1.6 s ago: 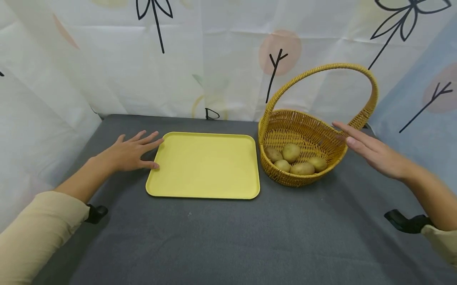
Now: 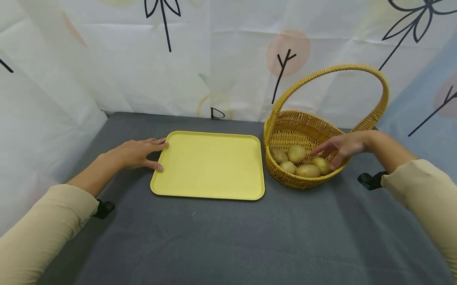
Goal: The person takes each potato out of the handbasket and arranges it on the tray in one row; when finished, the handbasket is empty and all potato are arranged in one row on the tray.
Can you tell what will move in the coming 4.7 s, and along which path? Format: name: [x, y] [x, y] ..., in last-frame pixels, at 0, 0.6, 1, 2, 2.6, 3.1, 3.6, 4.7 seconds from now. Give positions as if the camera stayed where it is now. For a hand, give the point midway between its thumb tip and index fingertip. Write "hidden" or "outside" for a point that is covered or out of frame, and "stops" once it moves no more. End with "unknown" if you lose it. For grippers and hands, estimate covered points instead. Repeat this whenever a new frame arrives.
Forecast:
small yellow potato: [321, 165] [322, 165] [323, 161] [257, 151] [198, 174] [171, 180] [167, 179] [164, 175]
right hand: [318, 160] [319, 164] [318, 159] [254, 151] [194, 178] [167, 185] [167, 179] [305, 165]

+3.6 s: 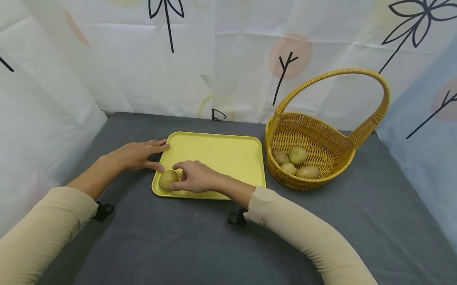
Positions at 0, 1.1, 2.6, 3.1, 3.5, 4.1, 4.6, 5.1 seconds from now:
large oblong potato: [308, 173] [308, 173] [307, 173] [310, 161] [289, 159] [228, 166] [196, 179] [186, 179]
right hand: [169, 180] [307, 167] [304, 173] [307, 160] [288, 159] [226, 168] [192, 181] [185, 174]

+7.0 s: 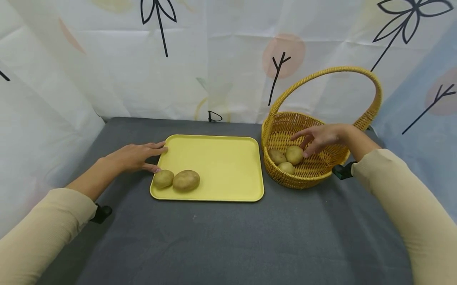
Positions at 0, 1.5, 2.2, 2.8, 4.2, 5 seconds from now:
round yellow potato: [294, 154] [297, 150] [273, 149] [227, 177] [208, 183] [208, 183]
right hand: [296, 147] [292, 149] [270, 150] [223, 179] [225, 184] [281, 155]

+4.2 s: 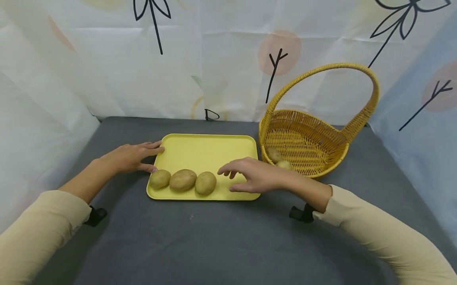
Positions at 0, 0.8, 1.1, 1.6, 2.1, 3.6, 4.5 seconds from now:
small pale potato: [283, 166] [283, 166] [283, 166] [283, 166] [283, 167] [266, 158] [229, 185]
right hand: [223, 183] [279, 154] [285, 156] [282, 168] [282, 169] [267, 158] [225, 187]

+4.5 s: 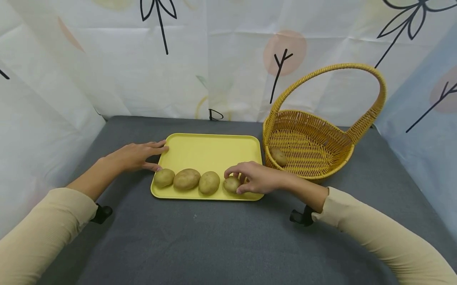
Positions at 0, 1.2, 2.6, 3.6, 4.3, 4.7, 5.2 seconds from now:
brownish potato: [278, 157] hidden [278, 157] [280, 153] [266, 169] [250, 187] [246, 185]
right hand: [229, 187] [264, 156] [276, 155] [275, 151] [263, 167] [246, 185] [243, 181]

